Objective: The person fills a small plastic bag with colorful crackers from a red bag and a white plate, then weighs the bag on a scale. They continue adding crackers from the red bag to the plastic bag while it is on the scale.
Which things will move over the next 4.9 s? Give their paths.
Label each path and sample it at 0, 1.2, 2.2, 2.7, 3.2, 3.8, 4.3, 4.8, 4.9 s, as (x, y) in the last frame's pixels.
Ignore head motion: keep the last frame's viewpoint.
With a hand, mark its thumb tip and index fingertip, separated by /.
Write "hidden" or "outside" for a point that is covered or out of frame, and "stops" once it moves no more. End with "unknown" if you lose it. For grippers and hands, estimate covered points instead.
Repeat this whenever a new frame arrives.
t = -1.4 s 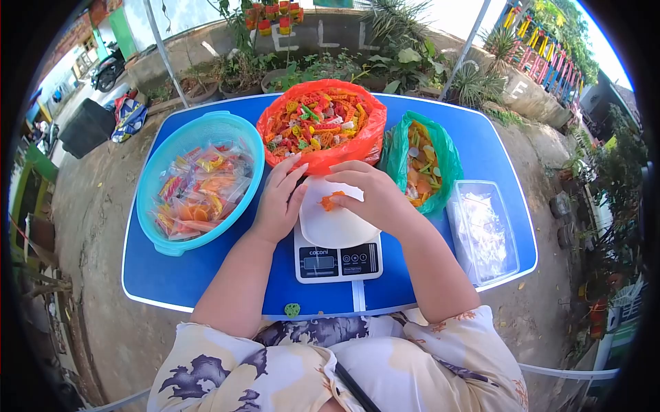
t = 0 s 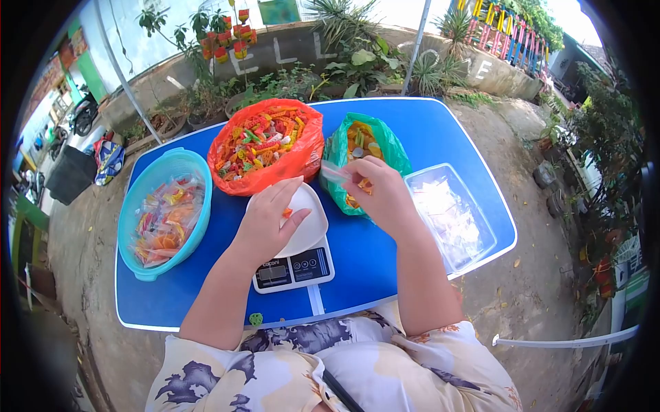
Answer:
small clear plastic bag: (335, 173) (258, 202) (257, 204) (255, 203) (239, 190) (248, 189) (254, 193) (262, 195) (261, 195)
flat orange cracker: hidden (273, 212) (273, 212) (273, 212) (282, 207) (283, 168) (261, 189) (262, 199) (260, 201)
left hand: (309, 214)/(300, 184) (268, 211)/(249, 177) (265, 214)/(250, 180) (263, 211)/(249, 181) (250, 199)/(233, 174) (256, 202)/(241, 175) (262, 207)/(246, 178) (266, 210)/(250, 179) (267, 210)/(251, 180)
right hand: (347, 188)/(347, 175) (268, 199)/(266, 188) (262, 219)/(258, 203) (258, 217)/(253, 193) (284, 216)/(281, 202) (286, 174)/(285, 162) (272, 195)/(268, 181) (275, 193)/(274, 190) (271, 195)/(270, 193)

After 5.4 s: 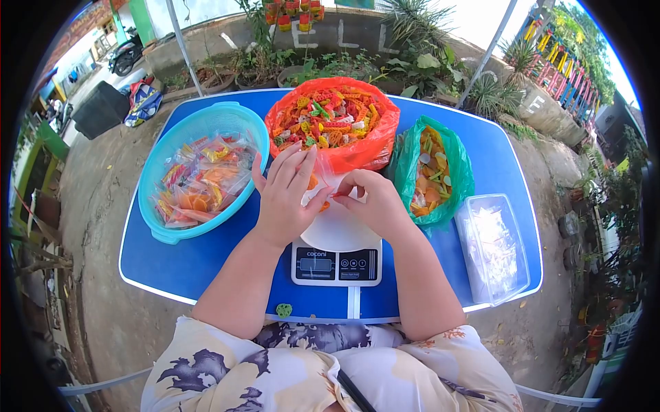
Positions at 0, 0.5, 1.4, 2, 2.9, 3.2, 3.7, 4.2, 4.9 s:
small clear plastic bag: (318, 173) (319, 173) (324, 174) (311, 174) (323, 173) (325, 174) (325, 179) (329, 183) (332, 179)
small orange lattice cracker: (324, 206) (324, 206) (324, 206) (333, 182) (337, 175) (329, 179) (328, 181) (328, 184) (327, 177)
small red cracker: (342, 199) (359, 162) (326, 179) (313, 173) hidden hidden hidden (336, 187) (328, 188)
flat orange cracker: (312, 182) (314, 184) hidden hidden hidden hidden hidden (332, 200) (331, 199)
left hand: (328, 190)/(314, 151) (330, 191)/(316, 151) (330, 195)/(323, 155) (320, 186)/(304, 146) (331, 196)/(320, 154) (330, 197)/(323, 154) (332, 198)/(326, 158) (332, 196)/(318, 151) (322, 176)/(320, 165)
right hand: (339, 198)/(343, 186) (367, 163)/(368, 156) (337, 182)/(339, 172) (334, 188)/(332, 176) (348, 175)/(341, 171) (342, 182)/(337, 176) (331, 193)/(325, 186) (342, 183)/(340, 173) (333, 189)/(337, 176)

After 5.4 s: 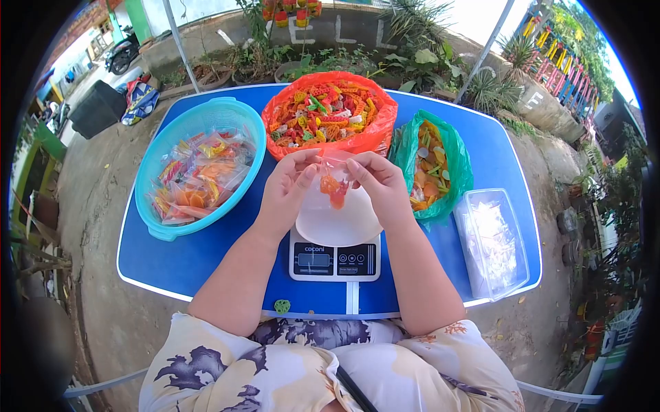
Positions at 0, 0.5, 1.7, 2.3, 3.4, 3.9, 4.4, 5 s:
flat orange cracker: (337, 200) (335, 200) (339, 203) (346, 195) (355, 185) (355, 186) (356, 185) hidden
left hand: (314, 167)/(318, 156) (313, 171)/(316, 171) (311, 168)/(321, 170) (287, 157)/(300, 158) (286, 156)/(299, 158) (289, 157)/(302, 158) (289, 157)/(301, 159) (296, 162)/(293, 140)
right hand: (348, 166)/(344, 168) (339, 176)/(338, 175) (336, 179)/(336, 172) (336, 192)/(339, 172) (367, 176)/(356, 166) (365, 177)/(355, 176) (366, 176)/(356, 174) (348, 194)/(338, 178)

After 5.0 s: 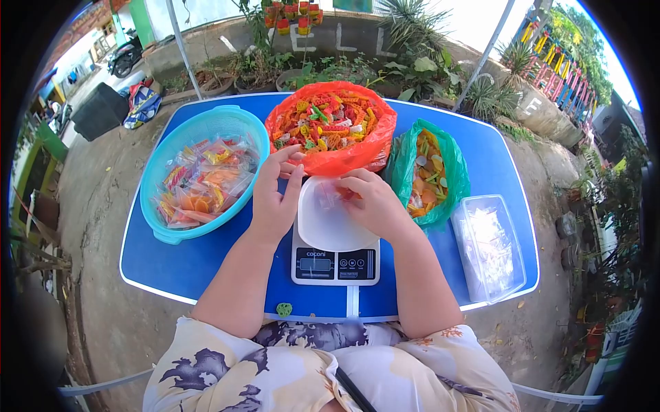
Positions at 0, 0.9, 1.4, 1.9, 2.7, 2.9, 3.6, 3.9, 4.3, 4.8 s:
small clear plastic bag: (333, 195) (232, 166) hidden hidden hidden hidden hidden hidden hidden hidden
white lattice strip cracker: hidden hidden hidden (332, 115) (337, 105) (334, 144) (342, 154) (350, 155) (337, 175) (326, 192)
white lattice strip cracker: hidden hidden hidden hidden (338, 136) (344, 179) (343, 194) (343, 195) (341, 197) (337, 197)
orange lattice strip cracker: hidden hidden hidden (335, 121) (344, 150) (347, 162) (343, 177) (363, 176) (349, 186) (357, 211)
left hand: (299, 170)/(297, 149) (233, 185)/(206, 152) (317, 175)/(311, 150) (312, 183)/(311, 157) (315, 185)/(311, 159) (313, 185)/(310, 160) stops
right hand: (349, 201)/(339, 186) (272, 167)/(252, 151) (334, 145)/(339, 123) (339, 128)/(345, 122) (342, 121)/(341, 117) (339, 159)/(336, 153) (343, 172)/(341, 165) (353, 174)/(352, 168) (343, 187)/(347, 183) (358, 177)/(360, 174)

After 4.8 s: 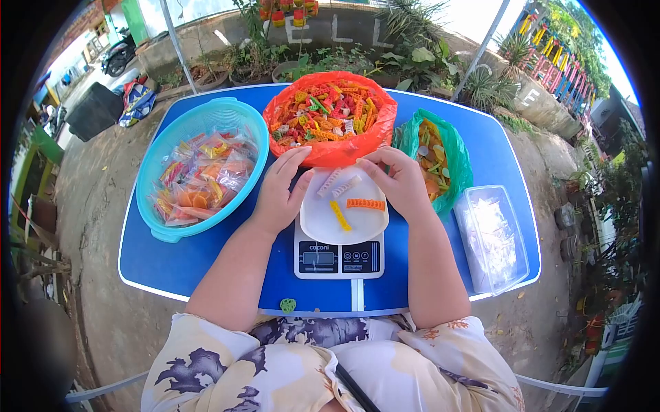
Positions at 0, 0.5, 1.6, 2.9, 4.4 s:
orange lattice strip cracker: (365, 204) (365, 204) (365, 204) (365, 204) (341, 184)
left hand: (311, 174)/(307, 150) (320, 185)/(315, 177) (309, 176)/(307, 178) (327, 196)/(328, 169) (332, 197)/(332, 180)
right hand: (361, 167)/(363, 165) (342, 190)/(332, 182) (342, 178)/(343, 174) (358, 180)/(356, 171) (345, 182)/(346, 171)

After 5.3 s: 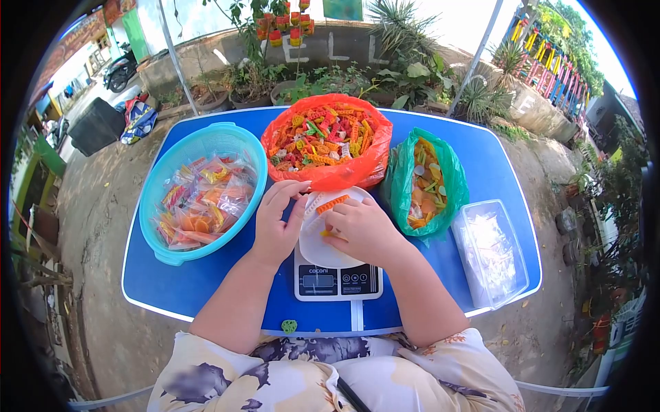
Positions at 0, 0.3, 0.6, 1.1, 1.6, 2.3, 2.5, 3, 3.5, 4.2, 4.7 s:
yellow stick cracker: (327, 233) (347, 201) (344, 173) (334, 206) (349, 210) stops
small clear plastic bag: hidden hidden hidden hidden hidden hidden (508, 221) (396, 197) (303, 176) (329, 184) (316, 179)
small clear plastic bag: hidden hidden hidden hidden hidden hidden hidden (405, 202) (370, 166) (402, 176) (387, 179)
right hand: (330, 239)/(334, 227) (351, 191)/(345, 179) (365, 184)/(364, 173) (343, 214)/(342, 209) (449, 204)/(449, 199) (509, 224)/(502, 225) (518, 217)/(512, 218) (417, 188)/(409, 186) (395, 160)/(393, 152) (352, 177)/(358, 155) (327, 207)/(322, 193)

